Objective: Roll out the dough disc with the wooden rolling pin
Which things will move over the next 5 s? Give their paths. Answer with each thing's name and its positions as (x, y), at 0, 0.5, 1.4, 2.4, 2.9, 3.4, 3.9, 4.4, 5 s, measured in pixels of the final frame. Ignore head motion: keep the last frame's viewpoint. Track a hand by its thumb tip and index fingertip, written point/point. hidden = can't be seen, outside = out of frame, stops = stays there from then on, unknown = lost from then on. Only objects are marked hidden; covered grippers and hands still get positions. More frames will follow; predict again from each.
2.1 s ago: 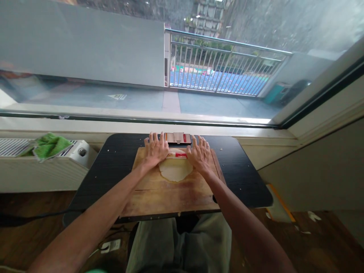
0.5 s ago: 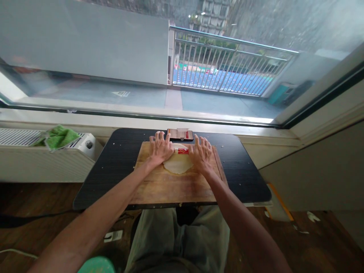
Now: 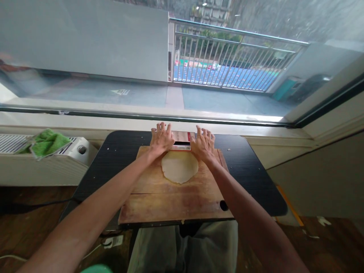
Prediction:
wooden rolling pin with red label: (182, 147) (182, 150) (182, 147) (183, 159) (187, 166) (186, 168) (196, 167) (186, 175) (179, 189)
flat dough disc: (180, 166) (180, 166) (180, 166) (180, 166) (179, 164) (178, 164) (178, 176) (182, 188) (182, 188)
left hand: (171, 132)/(171, 126) (170, 138)/(168, 129) (173, 132)/(172, 125) (174, 148)/(173, 151) (183, 149)/(179, 146) (184, 151)/(182, 147) (173, 164)/(171, 160) (158, 156)/(154, 159) (168, 167)/(170, 160)
right hand: (193, 135)/(197, 125) (194, 141)/(197, 130) (193, 137)/(197, 128) (198, 166)/(193, 158) (208, 179)/(197, 168) (213, 182)/(199, 172) (229, 184)/(218, 171) (210, 190)/(200, 178) (198, 186)/(196, 175)

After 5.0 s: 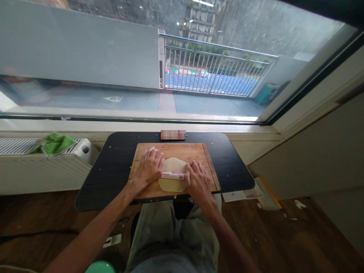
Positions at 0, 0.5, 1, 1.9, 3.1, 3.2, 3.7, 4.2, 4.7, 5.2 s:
wooden rolling pin with red label: (172, 176) (173, 170) (174, 162) (175, 167) (176, 162) (176, 162) (178, 158) (179, 158) (174, 163) (169, 156)
left hand: (163, 158)/(164, 154) (163, 154)/(166, 147) (164, 141)/(165, 136) (164, 155)/(163, 155) (164, 150)/(166, 146) (164, 151)/(166, 146) (168, 141)/(169, 138) (169, 142)/(169, 140) (164, 159)/(164, 151) (159, 146)/(156, 138)
right hand: (187, 171)/(186, 164) (186, 162)/(187, 150) (187, 144)/(186, 139) (188, 157)/(189, 148) (188, 157)/(188, 147) (188, 158)/(188, 146) (190, 144)/(191, 137) (189, 145)/(190, 140) (184, 156)/(184, 148) (175, 141)/(173, 131)

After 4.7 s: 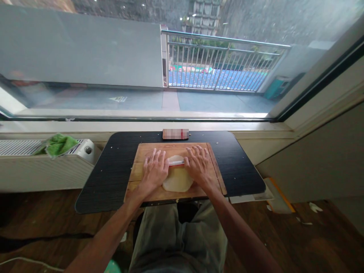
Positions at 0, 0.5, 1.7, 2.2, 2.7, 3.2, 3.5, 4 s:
wooden rolling pin with red label: (176, 164) (171, 156) (191, 147) (192, 147) (188, 169) (178, 172) (175, 170) (172, 159)
flat dough disc: (177, 174) (177, 174) (177, 174) (182, 173) (183, 167) stops
left hand: (166, 159)/(166, 152) (160, 146)/(158, 138) (167, 172)/(157, 169) (169, 172)/(170, 166) (177, 148)/(180, 144) (168, 164)/(167, 156) (159, 162)/(159, 155) (157, 149)/(157, 143)
right hand: (187, 157)/(187, 148) (178, 141)/(176, 130) (197, 154)/(195, 149) (200, 155)/(197, 151) (200, 172)/(197, 165) (185, 161)/(182, 153) (186, 155)/(184, 146) (181, 139)/(179, 133)

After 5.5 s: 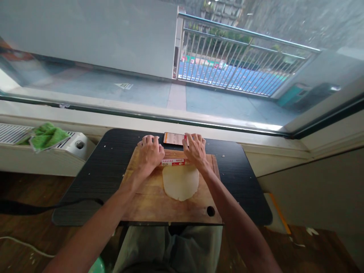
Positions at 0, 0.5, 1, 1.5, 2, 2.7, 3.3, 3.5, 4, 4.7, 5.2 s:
wooden rolling pin with red label: (172, 162) (175, 170) (175, 165) (174, 157) (177, 166) (177, 158) (179, 161) (178, 166) (179, 162) (179, 159) (179, 168)
left hand: (159, 145)/(158, 140) (162, 162)/(162, 156) (163, 154)/(163, 147) (163, 141)/(161, 136) (166, 161)/(162, 150) (168, 147)/(165, 141) (167, 153)/(165, 148) (168, 161)/(165, 152) (168, 153)/(165, 145) (168, 148)/(165, 140) (168, 162)/(167, 154)
right hand: (184, 139)/(184, 136) (189, 159)/(188, 152) (188, 153)/(189, 144) (186, 140)/(186, 135) (189, 155)/(189, 147) (188, 148)/(189, 139) (189, 153)/(190, 144) (190, 160)/(192, 151) (189, 152)/(192, 144) (189, 149)/(193, 139) (191, 167)/(197, 157)

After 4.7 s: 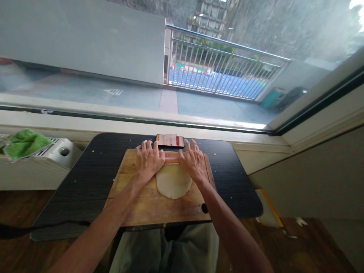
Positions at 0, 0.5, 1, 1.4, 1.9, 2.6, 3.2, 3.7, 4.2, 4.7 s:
wooden rolling pin with red label: (172, 160) (173, 168) (173, 160) (172, 158) (172, 167) (169, 184) (167, 193) (168, 187) stops
left hand: (160, 149)/(158, 142) (161, 163)/(160, 155) (162, 153)/(162, 144) (164, 146)/(163, 138) (162, 160)/(163, 153) (157, 184)/(162, 174) (151, 198)/(160, 187) (158, 186)/(160, 175) (160, 185)/(163, 175) (162, 188)/(162, 171)
right hand: (181, 149)/(185, 139) (184, 166)/(190, 156) (184, 153)/(189, 145) (183, 146)/(188, 139) (184, 163)/(185, 155) (184, 183)/(181, 174) (184, 191)/(180, 181) (183, 184)/(181, 174) (183, 188)/(179, 178) (185, 179)/(180, 174)

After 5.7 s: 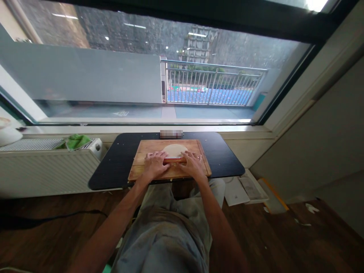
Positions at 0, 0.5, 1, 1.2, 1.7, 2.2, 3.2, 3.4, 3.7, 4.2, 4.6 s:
left hand: (170, 162)/(169, 156) (170, 162)/(171, 155) (164, 164)/(170, 154) (163, 167)/(172, 158) (169, 164)/(172, 155) (171, 149)/(174, 140) (171, 159)/(172, 156) (172, 155)/(172, 153) (172, 153)/(173, 151) (168, 161)/(175, 155) (167, 161)/(175, 156)
right hand: (176, 162)/(179, 153) (173, 162)/(178, 152) (175, 163)/(179, 151) (176, 163)/(178, 154) (180, 163)/(179, 155) (182, 150)/(182, 145) (179, 161)/(182, 153) (179, 161)/(180, 152) stops

